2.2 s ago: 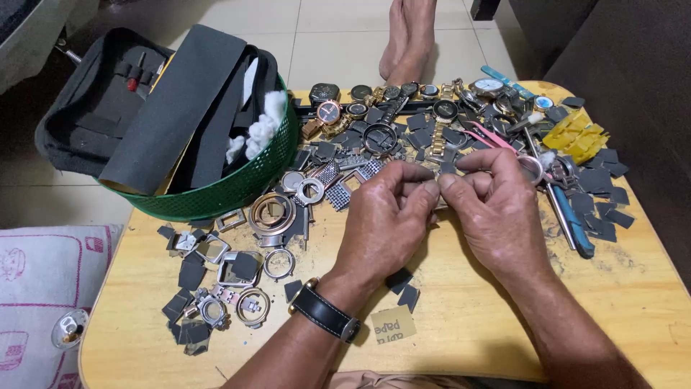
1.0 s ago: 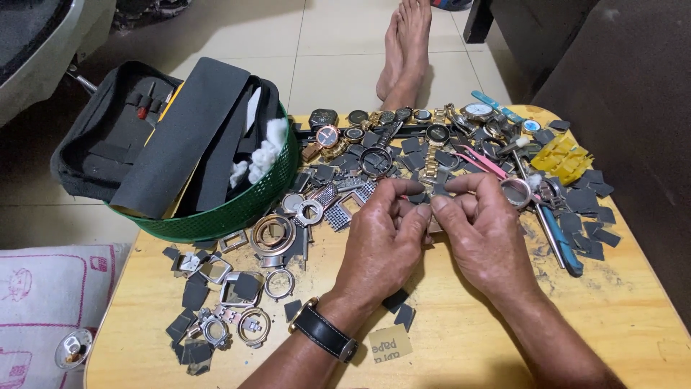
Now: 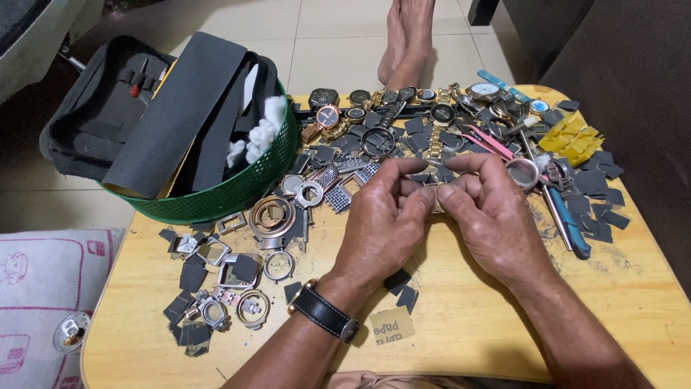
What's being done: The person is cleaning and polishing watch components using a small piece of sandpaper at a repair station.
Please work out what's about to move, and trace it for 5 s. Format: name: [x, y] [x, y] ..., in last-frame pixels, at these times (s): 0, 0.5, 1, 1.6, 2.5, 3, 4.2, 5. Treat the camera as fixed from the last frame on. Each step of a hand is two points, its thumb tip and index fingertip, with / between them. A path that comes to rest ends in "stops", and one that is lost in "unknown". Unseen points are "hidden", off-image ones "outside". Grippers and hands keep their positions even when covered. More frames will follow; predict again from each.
small folded sandpaper piece: hidden hidden hidden [436, 198] [446, 185] hidden [441, 186] [441, 185]
left hand: [429, 196]/[426, 167] [429, 199]/[421, 156] [419, 189]/[414, 156] [424, 191]/[417, 190] [435, 198]/[428, 198] [444, 208]/[433, 184] [434, 203]/[429, 180] [435, 206]/[431, 181]
right hand: [447, 193]/[451, 164] [444, 189]/[448, 174] [437, 199]/[445, 172] [443, 194]/[448, 170] [453, 178]/[461, 171] [445, 182]/[455, 169] [445, 193]/[453, 166] [444, 192]/[452, 173]

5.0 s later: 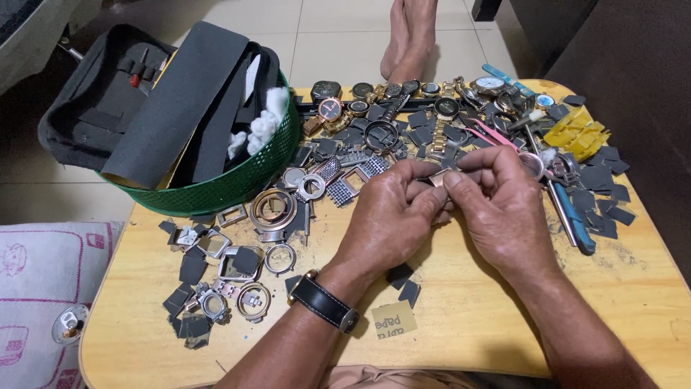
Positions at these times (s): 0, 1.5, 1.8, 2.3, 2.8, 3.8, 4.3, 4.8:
right hand: [451, 183]/[460, 164] [457, 175]/[463, 159] [456, 173]/[468, 161] [458, 173]/[466, 160] [454, 174]/[463, 170] [465, 176]/[471, 158] [456, 184]/[461, 156] [455, 181]/[463, 156]

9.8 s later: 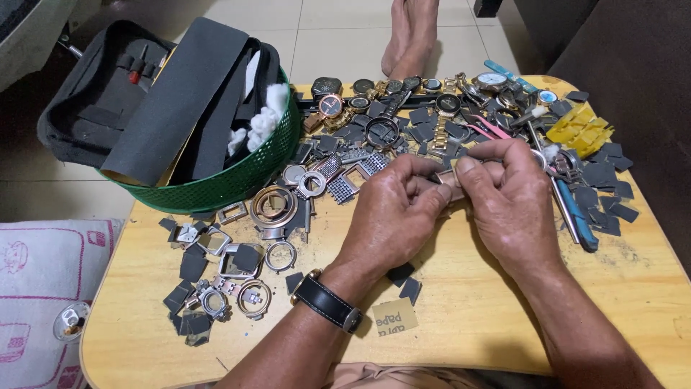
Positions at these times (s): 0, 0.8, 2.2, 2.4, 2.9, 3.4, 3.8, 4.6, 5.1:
rose-gold rectangular watch case: [448, 183] [444, 181] [444, 174] [442, 178] [440, 173] [439, 171] [442, 172] [444, 172] [447, 177]
small folded sandpaper piece: [456, 168] [451, 170] [451, 170] [452, 171] [454, 176] [452, 189] [456, 181] [459, 177] [461, 174]
left hand: [447, 195]/[440, 170] [441, 189]/[428, 158] [438, 186]/[429, 149] [440, 191]/[433, 152] [430, 185]/[423, 151] [436, 176]/[428, 165] [439, 184]/[428, 161] [431, 182]/[430, 166] [436, 185]/[441, 170]
right hand: [464, 170]/[472, 152] [458, 182]/[464, 154] [452, 182]/[461, 168] [453, 177]/[463, 165] [453, 191]/[459, 154] [456, 183]/[459, 171] [463, 176]/[468, 157] [450, 189]/[462, 151] [466, 169]/[472, 157]

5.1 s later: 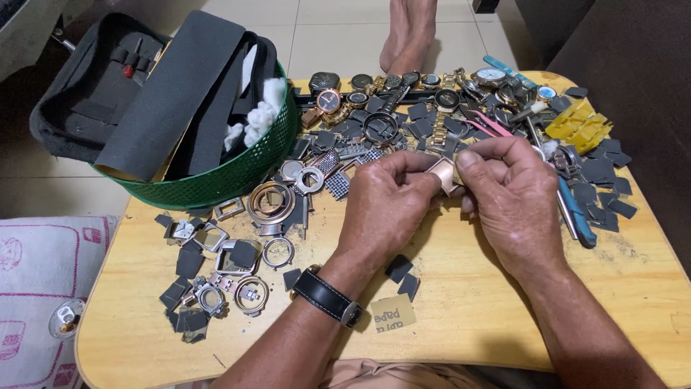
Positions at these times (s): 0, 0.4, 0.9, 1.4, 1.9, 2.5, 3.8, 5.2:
small folded sandpaper piece: [458, 171] [453, 181] [449, 187] [454, 177] [450, 178] [451, 181] [450, 180] [457, 178]
left hand: [433, 182]/[438, 167] [432, 181]/[434, 154] [430, 183]/[421, 145] [426, 178]/[421, 150] [431, 182]/[428, 153] [438, 184]/[442, 174] [432, 186]/[439, 162] [428, 174]/[436, 160]

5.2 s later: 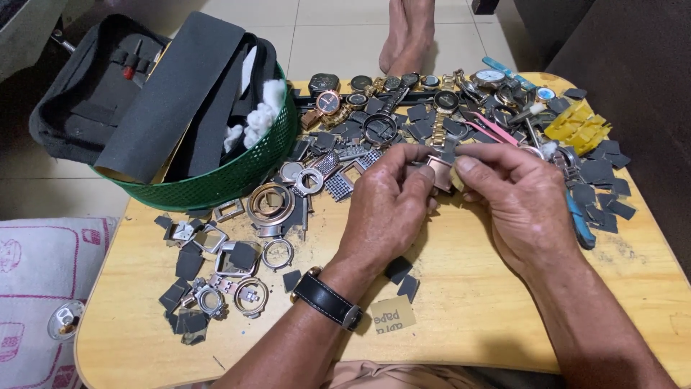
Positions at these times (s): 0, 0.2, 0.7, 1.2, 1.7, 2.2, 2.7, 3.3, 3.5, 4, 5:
small folded sandpaper piece: [457, 178] [456, 177] [448, 183] [459, 168] [456, 180] [450, 182] [450, 191] [451, 191] [456, 180] [443, 185] [457, 177]
left hand: [428, 174]/[436, 160] [432, 174]/[442, 163] [432, 179]/[440, 173] [426, 172]/[432, 163] [424, 167]/[429, 155] [425, 170]/[432, 159] [425, 173]/[433, 166] [423, 172]/[430, 161] [423, 173]/[430, 159] [441, 188]/[427, 162] [436, 177]/[445, 174]
right hand: [466, 168]/[460, 151] [463, 166]/[455, 151] [452, 171]/[453, 162] [473, 162]/[471, 150] [461, 169]/[461, 154] [459, 176]/[468, 145] [457, 180]/[458, 147] [458, 180]/[459, 148] [469, 166]/[482, 148] [450, 182]/[452, 163] [467, 168]/[461, 153]

